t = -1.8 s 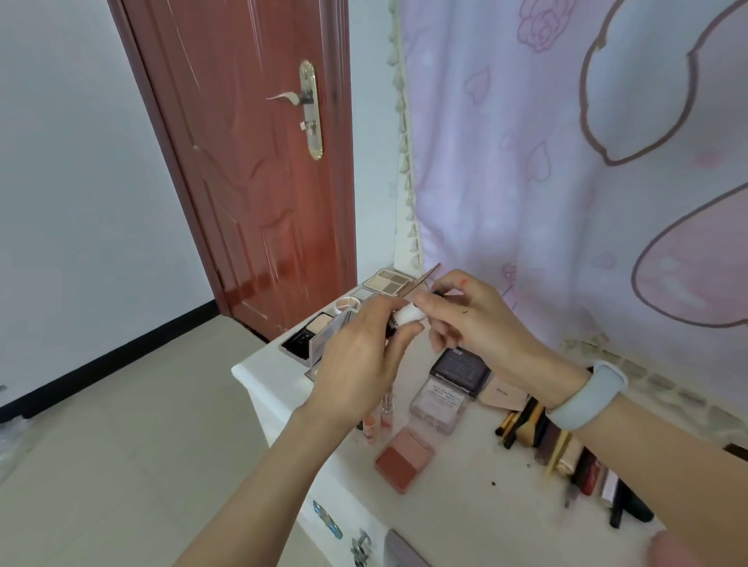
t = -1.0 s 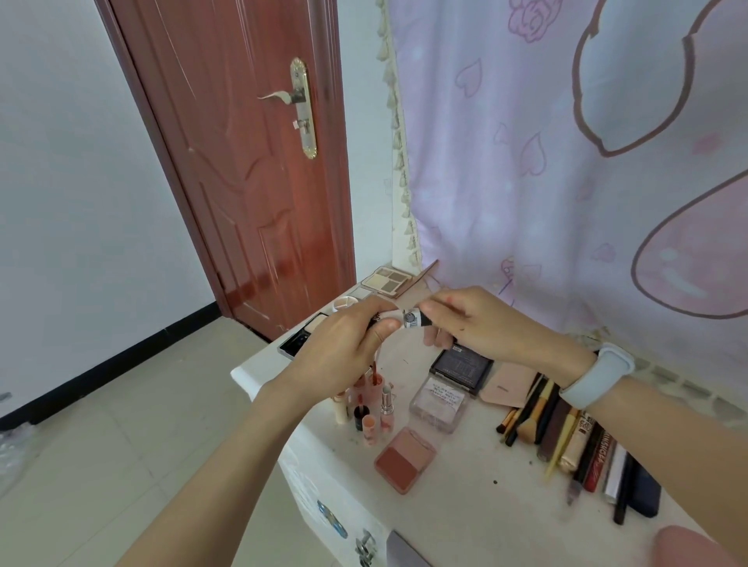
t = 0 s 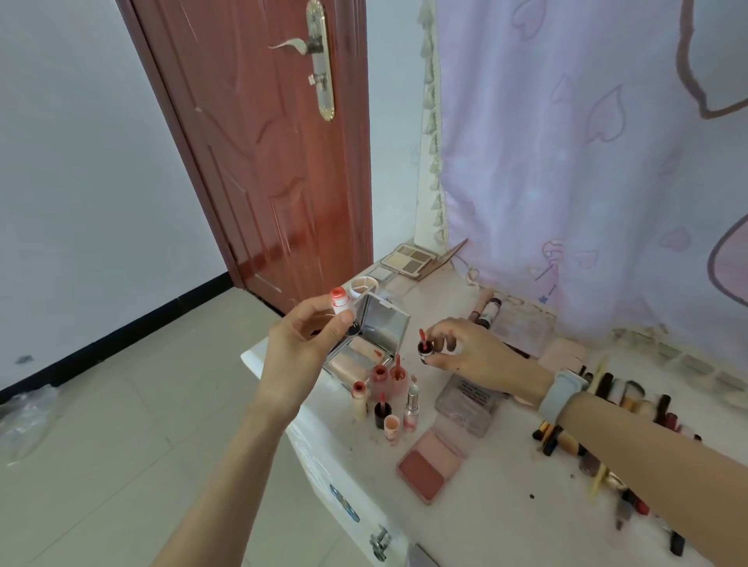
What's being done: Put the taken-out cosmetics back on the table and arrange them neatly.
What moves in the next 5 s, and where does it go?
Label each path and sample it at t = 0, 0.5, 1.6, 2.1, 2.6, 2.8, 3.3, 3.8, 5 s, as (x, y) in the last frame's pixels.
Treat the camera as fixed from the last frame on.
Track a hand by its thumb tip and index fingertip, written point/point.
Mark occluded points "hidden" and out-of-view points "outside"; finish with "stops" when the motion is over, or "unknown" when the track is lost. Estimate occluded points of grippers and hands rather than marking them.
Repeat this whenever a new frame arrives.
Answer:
white lip tint bottle: (341, 305) (358, 314) (430, 375) stops
black and white lip tint applicator cap: (427, 348) (417, 363) stops
slim peach lip gloss tube: (473, 316) (473, 316) (473, 316) (473, 316) (469, 313) (467, 311) (462, 308) (431, 293) (436, 294)
mauve lip gloss applicator cap: (483, 299) (483, 299) (483, 299) (483, 299) (477, 291) (475, 288) (468, 279) (452, 276) (468, 284)
left hand: (351, 311)/(353, 301) (366, 325)/(369, 309) (310, 379)/(280, 354) (307, 380)/(290, 358) (309, 379)/(288, 354) (308, 381)/(290, 355) (297, 378)/(282, 351) (434, 288)/(434, 301) (442, 284)/(433, 295)
right hand: (419, 357)/(419, 346) (430, 333)/(428, 318) (421, 375)/(425, 365) (428, 375)/(427, 359) (467, 328)/(451, 323) (468, 320)/(461, 321) (470, 267)/(467, 270) (462, 250)/(463, 263) (475, 267)/(456, 258)

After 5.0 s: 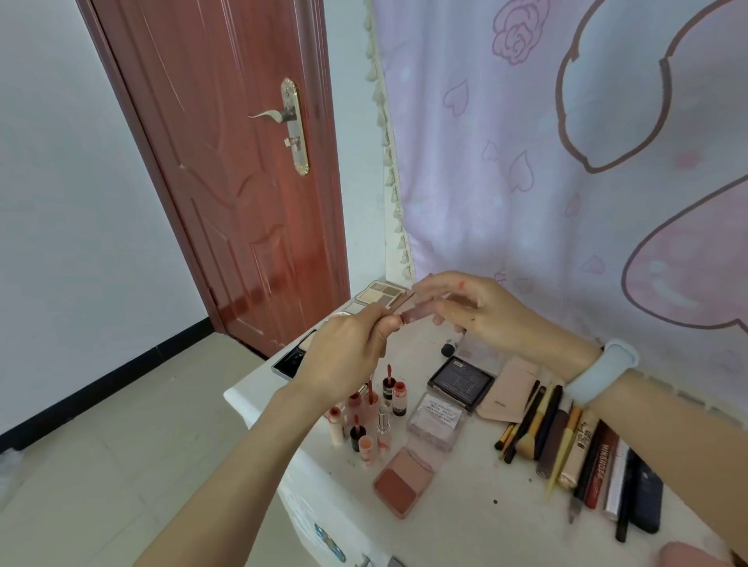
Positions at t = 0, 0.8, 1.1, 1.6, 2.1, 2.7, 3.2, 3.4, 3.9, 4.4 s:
slim peach lip gloss tube: (395, 321) (344, 292) (357, 298) (353, 313) (381, 303) (427, 345) (410, 368) stops
mauve lip gloss applicator cap: (420, 311) (466, 283) (421, 345) (398, 360) stops
white lip tint bottle: (457, 337) (457, 337) (457, 337) (457, 337) (457, 337) (457, 337) (457, 337) (457, 337) (452, 309) (446, 274)
black and white lip tint applicator cap: (449, 348) (449, 348) (449, 348) (449, 348) (449, 348) (449, 348) (449, 348) (449, 348) (454, 321) (461, 287)
left hand: (399, 313)/(395, 323) (349, 275)/(354, 287) (361, 282)/(363, 295) (355, 300)/(356, 303) (385, 298)/(384, 290) (268, 360)/(271, 343) (287, 410)/(272, 387) stops
right hand: (426, 297)/(409, 290) (459, 295)/(454, 289) (412, 356)/(412, 358) (392, 365)/(392, 362) (385, 321)/(383, 313) (418, 359)/(420, 358) (404, 378)/(407, 377) (405, 383)/(408, 379) (438, 348)/(446, 329) (450, 279)/(440, 262)

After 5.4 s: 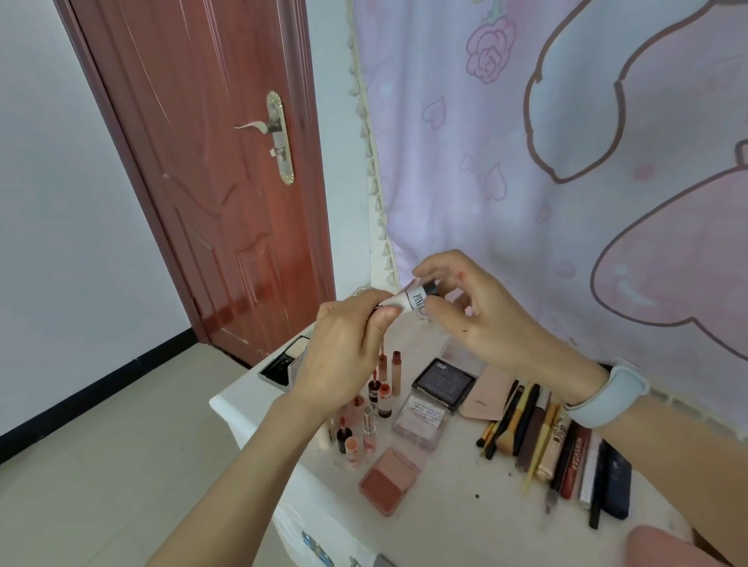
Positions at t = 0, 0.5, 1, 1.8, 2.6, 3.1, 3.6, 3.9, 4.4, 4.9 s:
white lip tint bottle: (396, 304) (400, 305) (321, 289) (325, 316) (414, 282) (413, 354) (409, 368) stops
black and white lip tint applicator cap: (421, 293) (428, 304) (467, 270) (398, 356) stops
white eyeshadow palette with clear lid: (464, 352) (464, 352) (464, 352) (464, 352) (464, 352) (464, 352) (464, 352) (464, 352) (456, 344) (450, 293)
left hand: (395, 298)/(400, 302) (403, 300)/(397, 297) (332, 291)/(339, 297) (335, 320)/(337, 313) (376, 321)/(350, 283) (269, 400)/(251, 381) (275, 406)/(256, 388) (275, 407)/(257, 388) (275, 407)/(257, 386) (261, 401)/(247, 383)
right hand: (418, 294)/(411, 279) (420, 275)/(416, 309) (465, 269)/(455, 269) (394, 357)/(393, 350) (404, 284)/(404, 278) (403, 358)/(410, 354) (399, 373)/(414, 368) (451, 346)/(454, 327) (454, 363)/(449, 330) (435, 313)/(440, 257)

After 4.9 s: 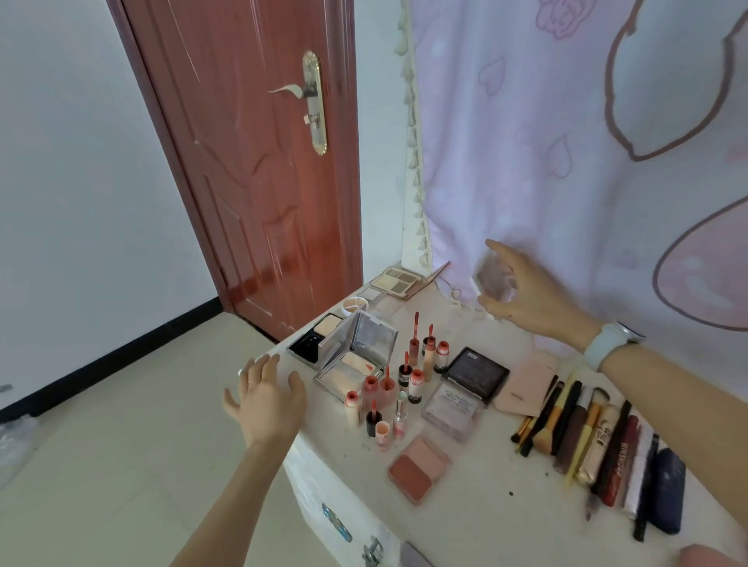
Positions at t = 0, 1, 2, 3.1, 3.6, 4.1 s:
white eyeshadow palette with clear lid: (494, 277) (426, 238) (442, 281) (449, 314) stops
black eyeshadow palette: (476, 374) (476, 374) (476, 374) (476, 374) (470, 373) (499, 334)
left hand: (289, 374)/(275, 355) (423, 225)/(399, 190) (428, 265)/(434, 272) (422, 272)/(426, 280) (418, 269)/(425, 263) (441, 303)/(455, 293)
right hand: (475, 298)/(484, 238) (438, 236)/(419, 234) (498, 250)/(492, 261) (490, 285)/(485, 274) (452, 372)/(463, 341) (487, 316)/(495, 307)

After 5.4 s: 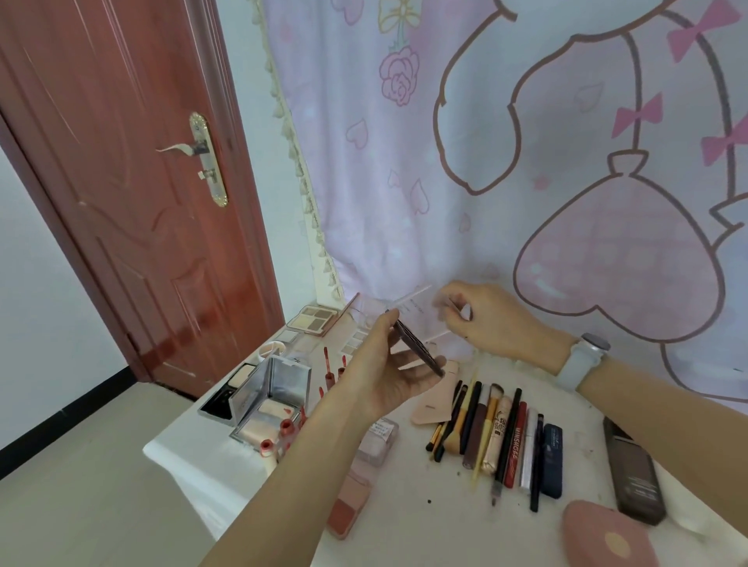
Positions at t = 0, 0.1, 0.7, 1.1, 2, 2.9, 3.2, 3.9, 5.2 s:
black eyeshadow palette: (418, 347) (414, 348) (401, 356) stops
flat beige foundation bottle: (436, 400) (436, 400) (436, 400) (436, 400) (436, 400) (458, 362) (470, 360) (433, 377) (453, 367)
small beige bottle cap: hidden hidden hidden hidden hidden (481, 346) (493, 336) (504, 322) (474, 352)
left hand: (406, 311)/(422, 330) (404, 319)/(422, 335) (421, 386)/(417, 388) (405, 410)/(399, 395) (418, 396)/(405, 386) (459, 378)/(438, 351) (469, 363)/(460, 370) (427, 363)/(429, 375) (445, 387)/(446, 379)
right hand: (444, 308)/(431, 302) (446, 304)/(436, 304) (439, 308)/(442, 319) (445, 322)/(424, 310) (452, 349)/(425, 332) (455, 336)/(456, 340) (482, 334)/(470, 332) (501, 314)/(494, 309) (467, 350)/(481, 350)

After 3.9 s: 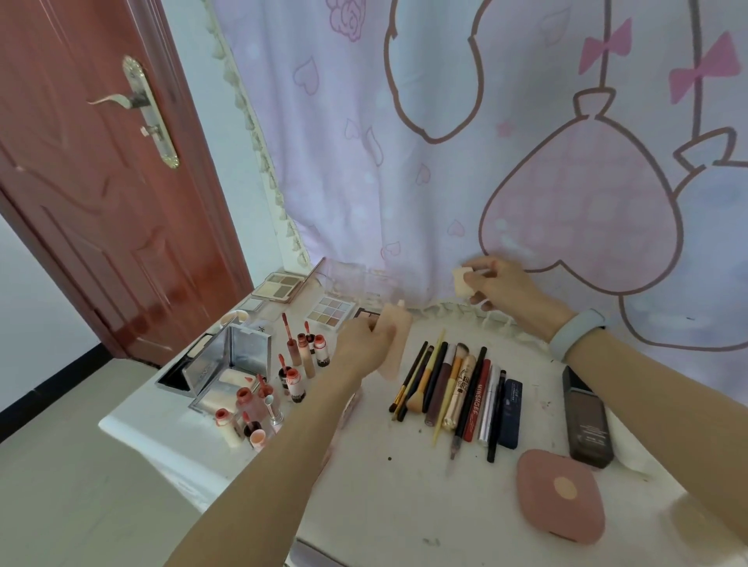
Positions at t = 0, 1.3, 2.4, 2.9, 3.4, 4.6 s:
flat beige foundation bottle: (393, 339) (417, 328) (389, 353) stops
small beige bottle cap: (464, 281) (438, 312) (425, 323) hidden hidden hidden
clear square blush compact: (327, 395) (327, 395) (329, 403) (340, 318) (354, 312) (343, 340)
left hand: (389, 325)/(391, 338) (411, 349)/(413, 341) (316, 360)/(327, 342) (328, 323)/(342, 317) (344, 306)/(363, 301) (354, 310)/(375, 320)
right hand: (465, 273)/(459, 269) (434, 311)/(448, 311) (347, 412)/(358, 392) (358, 338)/(366, 288) (383, 304)/(379, 280) (374, 332)/(367, 331)

